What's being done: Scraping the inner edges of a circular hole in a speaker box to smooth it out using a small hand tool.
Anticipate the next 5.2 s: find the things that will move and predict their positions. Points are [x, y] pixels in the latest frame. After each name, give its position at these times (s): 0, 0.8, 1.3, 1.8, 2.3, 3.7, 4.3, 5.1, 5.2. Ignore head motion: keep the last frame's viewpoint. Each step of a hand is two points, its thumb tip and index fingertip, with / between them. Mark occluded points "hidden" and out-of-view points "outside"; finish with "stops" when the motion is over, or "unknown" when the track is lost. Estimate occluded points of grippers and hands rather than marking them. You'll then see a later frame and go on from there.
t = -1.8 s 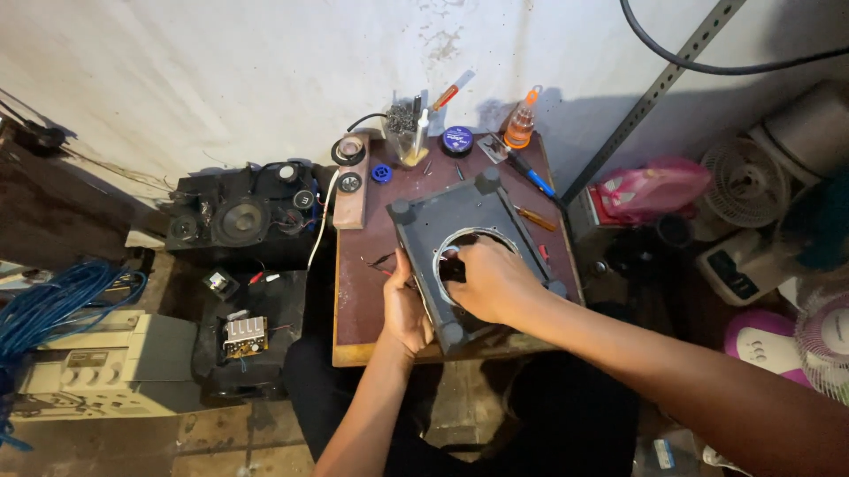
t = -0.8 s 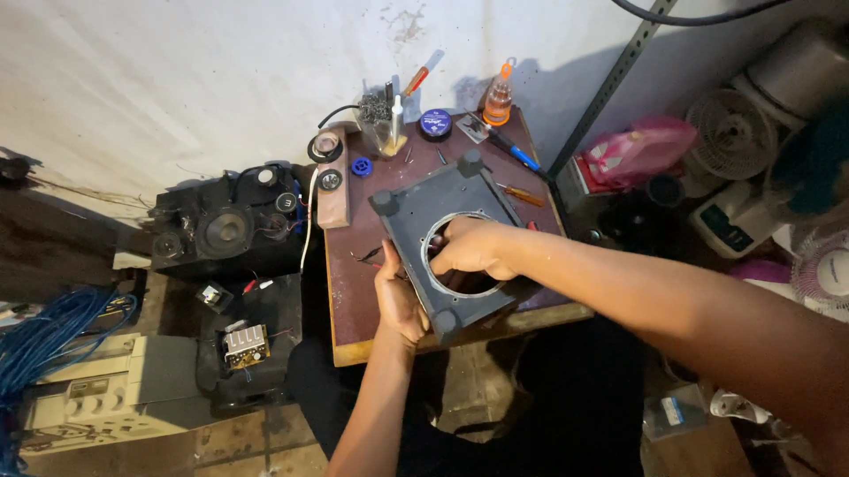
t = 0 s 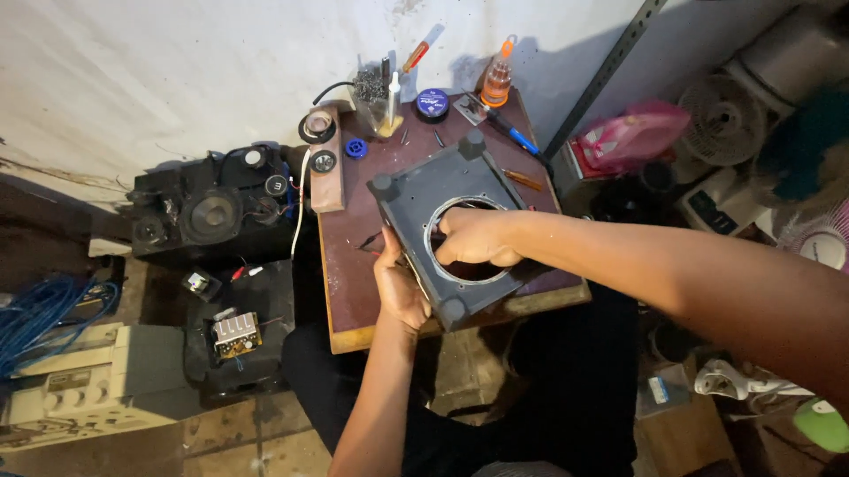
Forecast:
pliers with red and black handles: hidden [471, 247] [495, 216] [497, 211] [480, 212] [473, 246] [489, 191] hidden hidden
small metal fitting: hidden hidden [460, 213] [464, 184] [453, 177] [370, 211] [433, 182] [458, 184] [459, 184]
left hand: [380, 212]/[439, 214] [378, 215]/[426, 210] [381, 214]/[437, 214] [380, 213]/[445, 219] [375, 219]/[430, 225] [368, 206]/[375, 203] [433, 184]/[429, 174] [459, 187]/[460, 178] [458, 186]/[461, 177]
right hand: [440, 267]/[442, 258] [455, 255]/[469, 245] [534, 250]/[531, 236] [508, 258]/[503, 250] [482, 246]/[485, 240] [475, 287]/[476, 291] [507, 205]/[505, 201] [481, 180]/[487, 183] [488, 160]/[494, 157]

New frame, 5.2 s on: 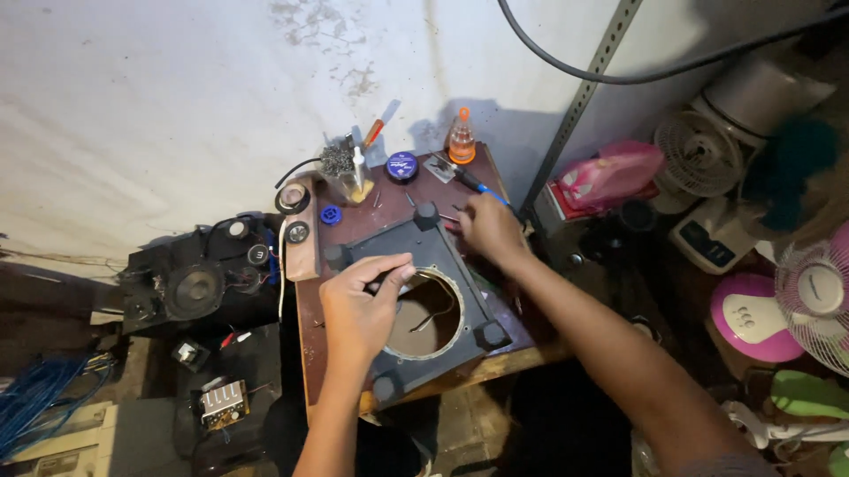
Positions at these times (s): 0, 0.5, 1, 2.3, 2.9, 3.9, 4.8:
small metal fitting: [410, 264] [409, 268] [402, 262] [401, 259] [397, 275] [411, 303] [416, 304]
left hand: [410, 266]/[411, 258] [412, 270]/[411, 259] [406, 270]/[402, 248] [399, 265]/[408, 247] [409, 275]/[401, 263] [417, 308]/[403, 296] [404, 305]/[409, 300]
right hand: [462, 217]/[467, 213] [442, 208]/[456, 205] [454, 193]/[451, 194] [441, 203]/[446, 204] [454, 235]/[447, 219] [427, 295]/[425, 288] [426, 284]/[443, 327]

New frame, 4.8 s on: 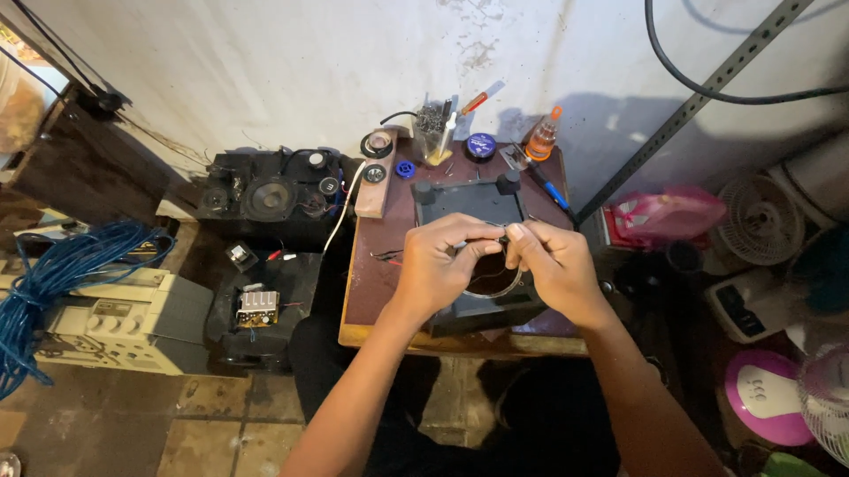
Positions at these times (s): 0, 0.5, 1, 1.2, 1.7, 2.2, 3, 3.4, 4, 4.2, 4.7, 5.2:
red-handled screwdriver: [570, 259] [570, 259] [570, 259] [570, 259] [570, 259] [570, 259] [570, 259] [570, 259] [570, 259] [570, 259] [561, 269] [556, 274]
left hand: [494, 234]/[503, 229] [502, 241]/[505, 235] [499, 239]/[502, 232] [497, 241]/[504, 238] [499, 241]/[506, 235] [473, 224]/[474, 214] [365, 192]/[364, 183] [351, 193]/[346, 179] [444, 232]/[436, 174] [447, 222]/[450, 176] [484, 252]/[471, 234] [482, 266]/[467, 222]
right hand: [514, 226]/[515, 268] [514, 230]/[511, 261] [520, 224]/[516, 268] [516, 235]/[515, 254] [516, 229]/[515, 239] [524, 221]/[519, 259] [515, 224]/[513, 258] [527, 222]/[521, 254] [542, 255]/[525, 282] [528, 269]/[515, 291] [557, 263]/[533, 276] [558, 263]/[568, 257]

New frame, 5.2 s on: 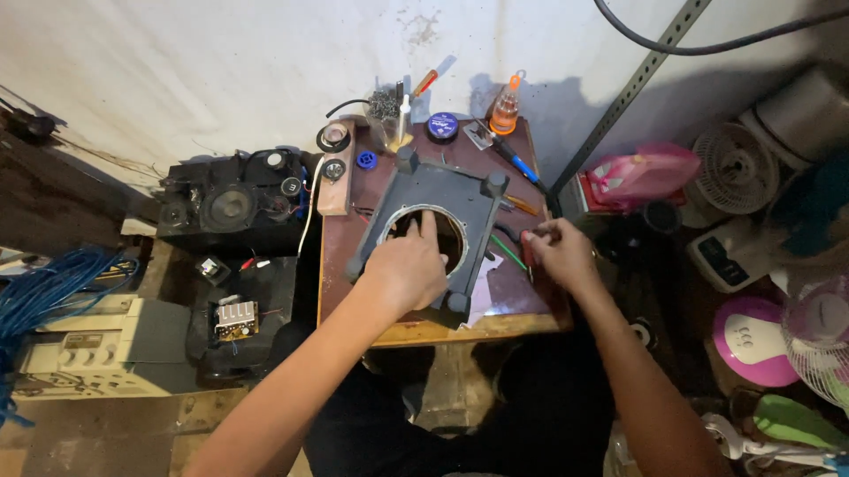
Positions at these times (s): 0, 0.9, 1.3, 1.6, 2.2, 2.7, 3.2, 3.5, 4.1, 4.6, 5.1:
red-handled screwdriver: [528, 252] [508, 160] [488, 173] [485, 173] [483, 171] [469, 185] [476, 186] [474, 191] [478, 185] stops
right hand: [529, 240]/[539, 233] [516, 154]/[513, 135] [494, 173]/[490, 151] [487, 174]/[485, 154] [477, 174]/[482, 154] [465, 189]/[475, 185] [476, 192]/[488, 177] [470, 196]/[473, 184] [475, 200]/[491, 175] [487, 193]/[494, 175] [487, 196]/[496, 179]

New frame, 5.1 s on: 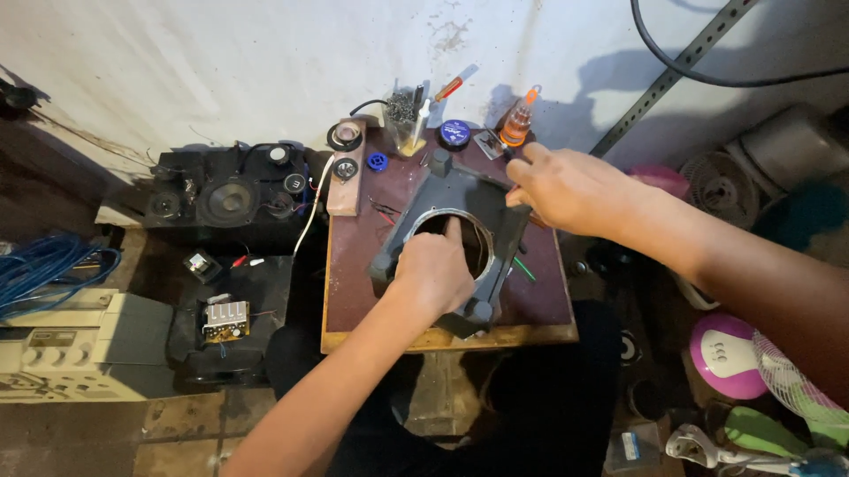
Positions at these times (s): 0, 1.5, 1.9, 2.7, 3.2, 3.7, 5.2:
dark grey speaker box with round hole: [450, 241] [451, 242] [448, 238] [442, 235] [436, 238] [433, 232] [449, 236]
left hand: [455, 266]/[451, 227] [476, 261]/[451, 217] [451, 274]/[447, 220] [465, 219]/[448, 216] [461, 221]/[443, 216] [446, 191]/[433, 201] [455, 241]/[441, 237]

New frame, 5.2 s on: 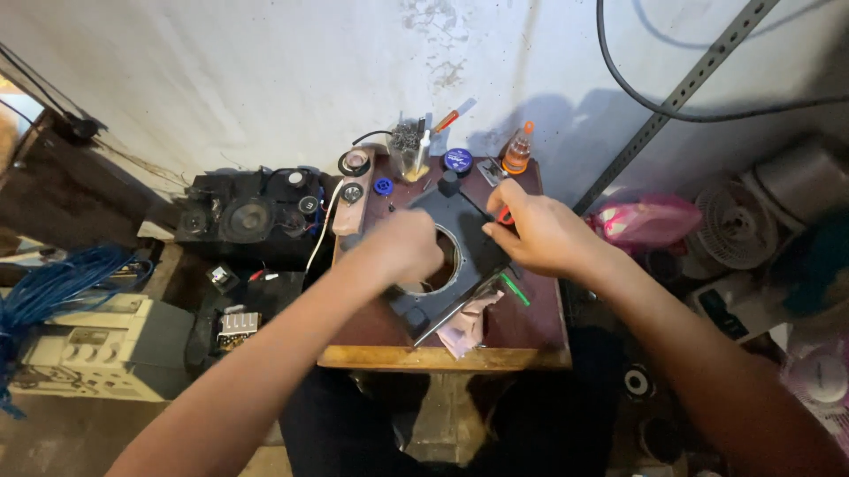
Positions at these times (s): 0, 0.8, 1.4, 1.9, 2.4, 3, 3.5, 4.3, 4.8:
red-handled screwdriver: [501, 215] [504, 213] [505, 215] [498, 213] [489, 222] [486, 224] [489, 224] stops
left hand: [433, 262]/[424, 258] [436, 235]/[424, 194] [425, 233]/[420, 214] [433, 226]/[412, 204] [434, 230]/[411, 208] [431, 230]/[410, 207] [436, 229]/[409, 206] [419, 228]/[424, 189] [456, 302]/[425, 288]
right hand: [492, 232]/[496, 210] [491, 226]/[495, 209] [488, 230]/[497, 212] [480, 229]/[496, 212] [483, 234]/[485, 223] [486, 235]/[490, 225] [486, 238]/[483, 231] [488, 233]/[499, 217] [485, 233]/[492, 217]

